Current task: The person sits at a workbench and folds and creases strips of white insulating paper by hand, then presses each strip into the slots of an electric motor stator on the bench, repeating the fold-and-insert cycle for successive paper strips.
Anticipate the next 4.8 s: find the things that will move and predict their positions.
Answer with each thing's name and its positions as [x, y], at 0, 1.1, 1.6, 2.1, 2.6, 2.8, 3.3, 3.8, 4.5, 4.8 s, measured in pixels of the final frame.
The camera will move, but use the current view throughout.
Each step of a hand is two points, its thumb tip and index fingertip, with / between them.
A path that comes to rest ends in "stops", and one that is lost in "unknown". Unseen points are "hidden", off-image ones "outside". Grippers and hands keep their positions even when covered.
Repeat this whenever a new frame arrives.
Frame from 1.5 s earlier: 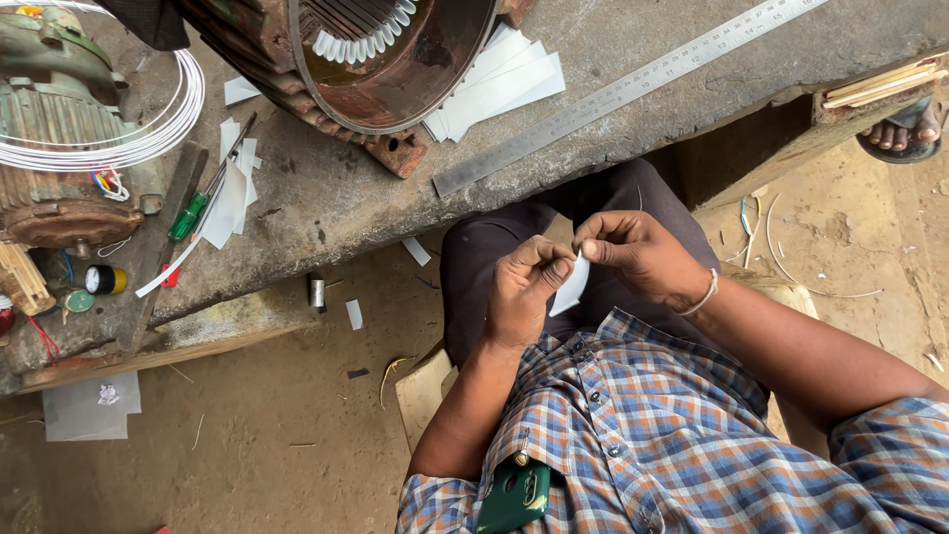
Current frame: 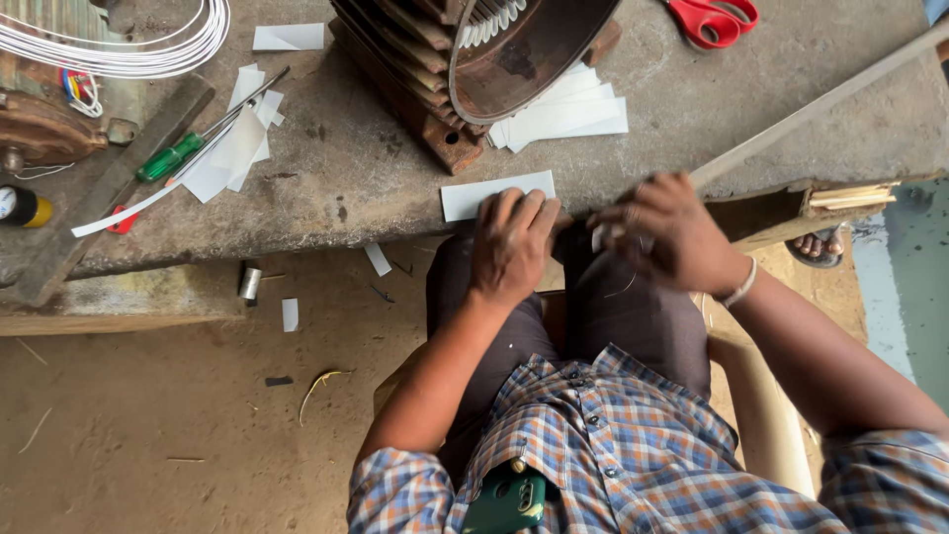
white insulating paper strip: [497, 194] [513, 196] [557, 202] [484, 194] [511, 193] [511, 196] [511, 197] [491, 205] [539, 259] [544, 263]
long steel ruler: [778, 131] [758, 113] [795, 109] [778, 118] [777, 116] [762, 131] [767, 123] [781, 135] [730, 149] [730, 149]
left hand: [558, 222]/[555, 200] [547, 233]/[560, 193] [578, 257]/[594, 232] [478, 225]/[488, 204] [575, 245]/[569, 201] [541, 234]/[568, 195] [544, 235]/[569, 198] [542, 230]/[541, 208] [517, 279]/[497, 239] [520, 275]/[508, 235]
right hand: [615, 247]/[598, 222] [572, 175]/[557, 151] [612, 178]/[592, 162] [604, 169]/[596, 159] [589, 197]/[565, 172] [581, 199]/[562, 175] [573, 174]/[557, 152] [580, 204]/[557, 179] [543, 305]/[532, 263] [540, 296]/[539, 237]

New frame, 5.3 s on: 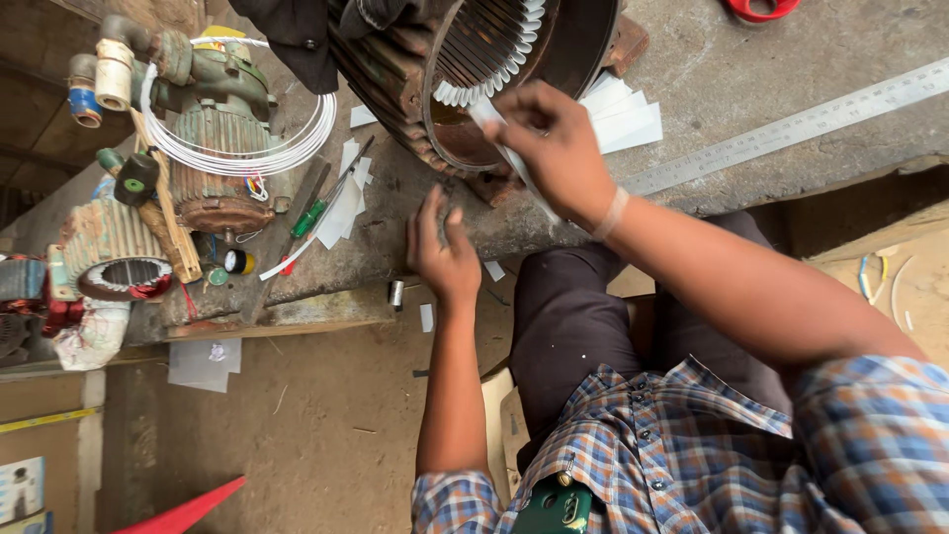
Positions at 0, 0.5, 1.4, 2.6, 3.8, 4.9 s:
white insulating paper strip: [512, 156] [463, 141] [442, 127] [420, 107] hidden hidden
left hand: [450, 209]/[435, 184] [462, 195]/[446, 186] [462, 200]/[440, 193] [451, 212]/[433, 206] [447, 213]/[431, 208] [456, 197]/[449, 185]
right hand: [487, 130]/[496, 111] [449, 101]/[449, 106] [429, 128]/[447, 144] [415, 124]/[425, 78] [416, 102]/[419, 96] [599, 152]/[597, 138]

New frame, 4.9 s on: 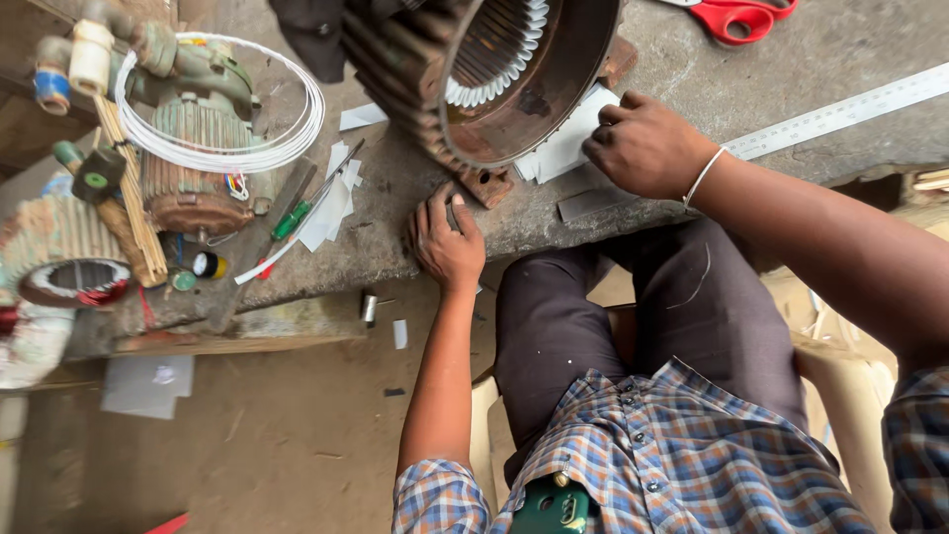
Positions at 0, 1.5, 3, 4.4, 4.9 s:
white insulating paper strip: [575, 138] [661, 348] [638, 333] [620, 300] [663, 345]
left hand: [456, 196]/[448, 184] [645, 303]/[641, 288] [634, 296]/[640, 295] [576, 282]/[573, 281] [631, 296]/[631, 284]
right hand: [597, 156]/[594, 143] [665, 304]/[657, 287] [659, 294]/[650, 297] [647, 305]/[643, 292] [659, 302]/[651, 285]

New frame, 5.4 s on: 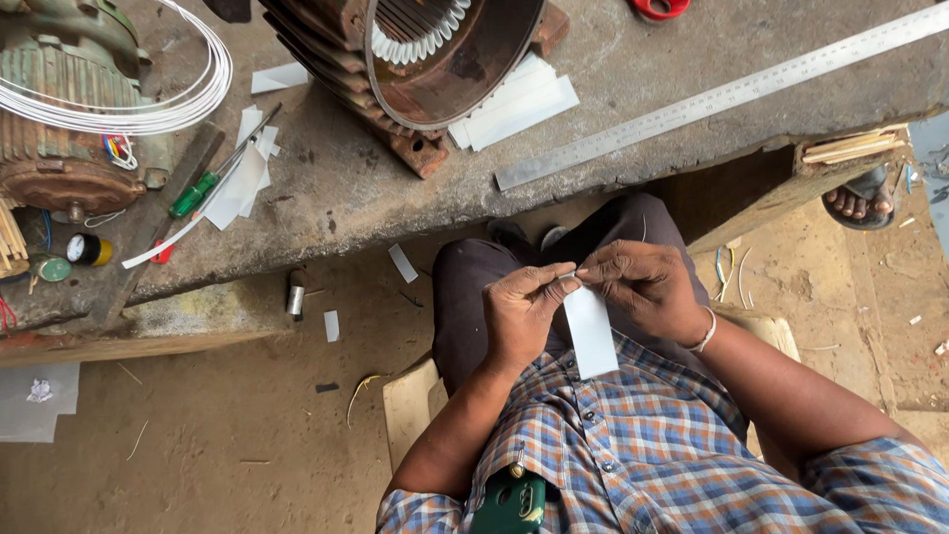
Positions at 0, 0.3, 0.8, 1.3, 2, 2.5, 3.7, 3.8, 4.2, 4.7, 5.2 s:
long steel ruler: [724, 99] [724, 99] [724, 99] [724, 99] [724, 99] [724, 99] [738, 68] [729, 71] [704, 58] [694, 50] [746, 49]
white insulating paper strip: [589, 328] [587, 321] [590, 322] [574, 304] [570, 309] [581, 306] [509, 177] [512, 175] [516, 183] [515, 183] [549, 192]
left hand: [574, 282]/[568, 264] [573, 282]/[569, 269] [577, 284]/[575, 275] [570, 279]/[570, 272] [569, 280]/[571, 282] [577, 309]/[571, 309] [574, 217]/[563, 173] [560, 213]/[565, 170] [556, 217]/[570, 177] [558, 212]/[540, 174] [562, 242]/[589, 217]
right hand: [595, 283]/[586, 274] [592, 281]/[584, 264] [593, 279]/[591, 278] [594, 276]/[586, 276] [590, 285]/[587, 283] [589, 300]/[596, 294] [596, 137]/[581, 124] [588, 157]/[567, 141] [569, 152]/[555, 133] [569, 165]/[551, 148] [589, 152]/[590, 142]

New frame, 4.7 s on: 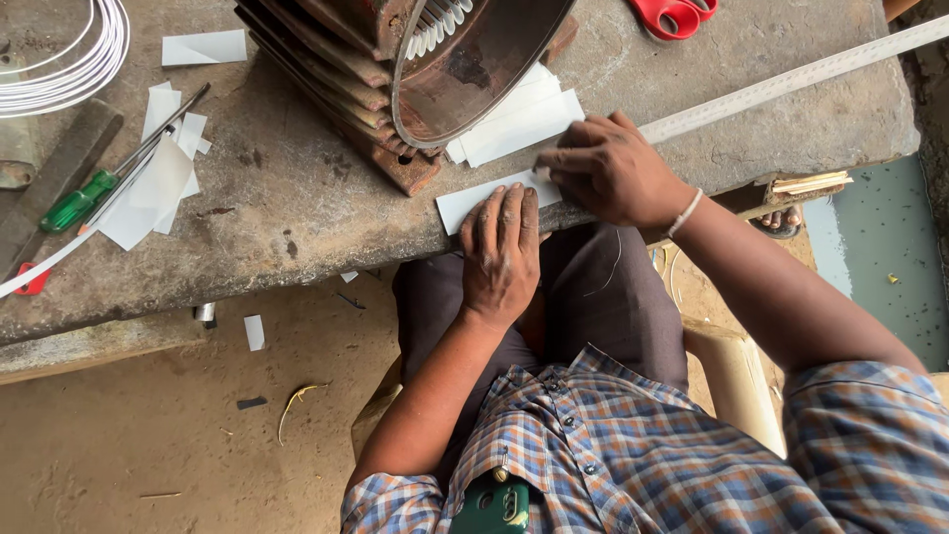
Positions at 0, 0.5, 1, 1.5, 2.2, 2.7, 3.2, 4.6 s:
long steel ruler: [749, 98] [788, 92] [775, 97] [763, 104] [767, 108] stops
white insulating paper strip: [498, 197] [535, 210] [449, 204] [471, 198] [475, 198] [466, 205] [470, 208] [467, 199]
left hand: [542, 230]/[527, 190] [546, 263]/[577, 239] [468, 241]/[474, 212] [557, 251]/[529, 193] [562, 239]/[523, 180] [560, 234]/[519, 186] [515, 199]/[527, 188] [552, 237]/[523, 190]
right hand: [558, 183]/[540, 162] [580, 170]/[582, 160] [576, 170]/[585, 160] [554, 166]/[535, 149] [557, 164]/[538, 148] stops

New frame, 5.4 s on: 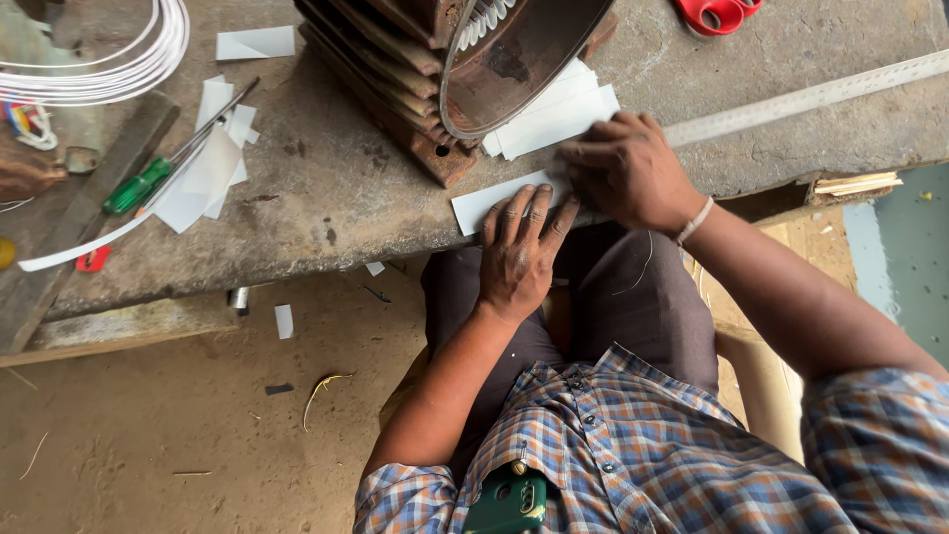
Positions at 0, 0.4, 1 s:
long steel ruler: [764, 111] [772, 90] [792, 112]
white insulating paper strip: [510, 199] [512, 197] [483, 243]
left hand: [547, 235]/[571, 195] [550, 233]/[567, 194] [533, 262]/[543, 240]
right hand: [574, 179]/[557, 154] [571, 170]/[554, 148] [552, 186]/[534, 163]

